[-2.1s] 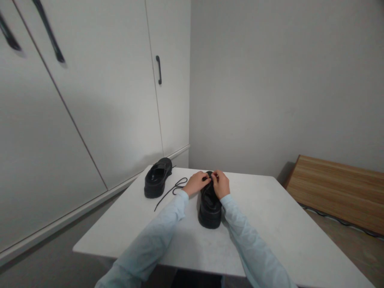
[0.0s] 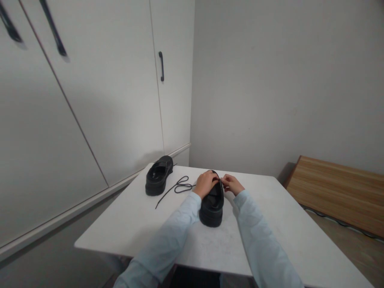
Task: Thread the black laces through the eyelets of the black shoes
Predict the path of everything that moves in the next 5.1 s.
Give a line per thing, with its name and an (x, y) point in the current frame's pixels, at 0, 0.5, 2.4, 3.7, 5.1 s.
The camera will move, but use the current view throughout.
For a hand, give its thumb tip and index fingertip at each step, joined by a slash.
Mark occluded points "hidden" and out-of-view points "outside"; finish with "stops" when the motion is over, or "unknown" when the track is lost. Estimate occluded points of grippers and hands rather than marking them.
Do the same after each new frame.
black shoelace: (182, 186) (191, 185) (190, 184) (218, 174) (199, 199)
left hand: (218, 181)/(219, 180) (219, 181)/(219, 179) (161, 197)/(163, 198) (220, 179)/(217, 174) (213, 172)/(210, 171)
right hand: (219, 179)/(224, 182) (242, 171)/(245, 176) (222, 171)/(222, 173) (219, 169)/(219, 173) (212, 188)/(211, 177)

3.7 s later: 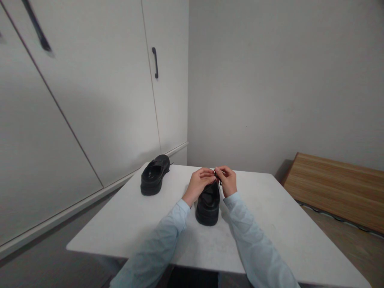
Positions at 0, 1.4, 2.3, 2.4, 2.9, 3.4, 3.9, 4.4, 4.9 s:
black shoelace: (215, 174) (195, 198) (204, 164) (204, 163) (208, 145) (214, 136) (216, 129) (214, 130) (212, 148)
left hand: (217, 178)/(213, 173) (209, 172)/(206, 171) (213, 145)/(212, 145) (213, 140)/(212, 140) (219, 115)/(218, 114) (229, 99)/(230, 99) (231, 84)/(233, 82) (231, 84)/(230, 83) (210, 95)/(209, 96)
right hand: (215, 169)/(216, 172) (209, 187)/(208, 176) (205, 187)/(208, 170) stops

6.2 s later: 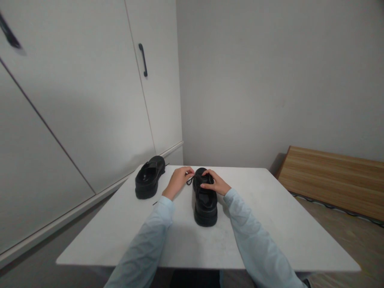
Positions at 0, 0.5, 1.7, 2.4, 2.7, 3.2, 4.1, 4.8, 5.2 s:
black shoelace: (190, 180) (191, 179) (189, 180) (190, 174) (192, 176) (210, 171) (214, 173) (210, 177) (209, 178)
left hand: (193, 174)/(195, 175) (194, 178)/(196, 178) (183, 179)/(187, 176) (183, 168)/(184, 166) (191, 174)/(190, 177) (199, 177)/(196, 172) (203, 185)/(206, 174) (204, 186)/(208, 181) (205, 185)/(207, 181)
right hand: (201, 186)/(203, 176) (204, 181)/(199, 178) (204, 180)/(202, 180) (210, 171)/(211, 173) (219, 163)/(220, 166) (240, 157)/(241, 160) (257, 156)/(259, 159) (213, 174)/(215, 174) (210, 179)/(210, 176)

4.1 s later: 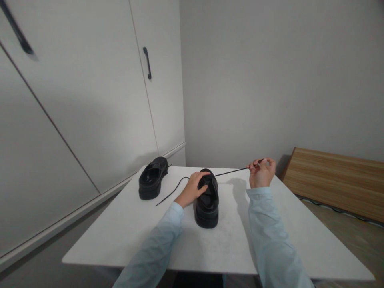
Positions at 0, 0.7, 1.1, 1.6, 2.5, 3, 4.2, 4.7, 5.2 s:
black shoelace: (219, 174) (215, 178) (213, 179) (210, 178) (210, 178) (204, 179) (194, 175) (192, 178) (197, 180)
left hand: (207, 186)/(210, 174) (209, 187)/(212, 182) (209, 186)/(212, 182) (210, 186)/(211, 181) (211, 185)/(212, 183) (211, 181)/(211, 182) (176, 161)/(175, 163) (182, 164)/(182, 166) (201, 178)/(201, 180)
right hand: (264, 156)/(266, 160) (217, 175)/(220, 175) (215, 180)/(215, 177) (213, 179)/(212, 176) (214, 179)/(212, 176) (209, 184)/(211, 173) (211, 187)/(211, 172) (211, 187)/(211, 173) (209, 185)/(209, 182)

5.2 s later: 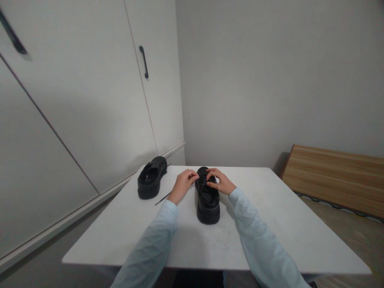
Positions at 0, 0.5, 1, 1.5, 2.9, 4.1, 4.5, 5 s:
black shoelace: (195, 179) (196, 180) (197, 179) (200, 177) (207, 181) (194, 181) stops
left hand: (199, 177)/(199, 179) (203, 181)/(203, 180) (206, 187)/(203, 175) (207, 187)/(201, 170) (205, 186)/(201, 173) (176, 187)/(174, 185) (188, 179)/(187, 180) (189, 169)/(187, 169)
right hand: (207, 184)/(207, 181) (205, 184)/(204, 182) (206, 183)/(206, 184) (207, 182)/(207, 183) (221, 168)/(221, 174) (213, 174)/(215, 175) (213, 174)/(214, 174) (208, 176)/(206, 174)

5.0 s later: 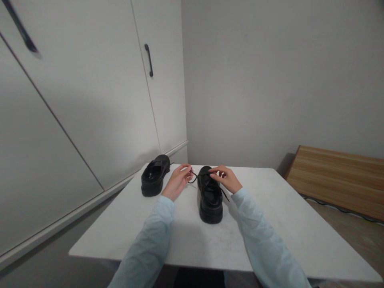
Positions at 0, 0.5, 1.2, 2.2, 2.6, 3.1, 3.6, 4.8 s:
black shoelace: (196, 178) (200, 171) (217, 168) (217, 175) (217, 175) (218, 175) (217, 175) (196, 167)
left hand: (191, 168)/(190, 167) (197, 169)/(195, 168) (204, 174)/(207, 173) (211, 177)/(211, 179) (210, 177)/(211, 179) (209, 176)/(212, 177) (212, 174)/(212, 178) (182, 144)/(181, 146)
right hand: (211, 175)/(209, 173) (205, 179)/(205, 179) (220, 169)/(223, 169) (216, 175)/(219, 177) (216, 177)/(220, 179) (217, 177)/(219, 179) (216, 173)/(218, 175) (212, 184)/(211, 173)

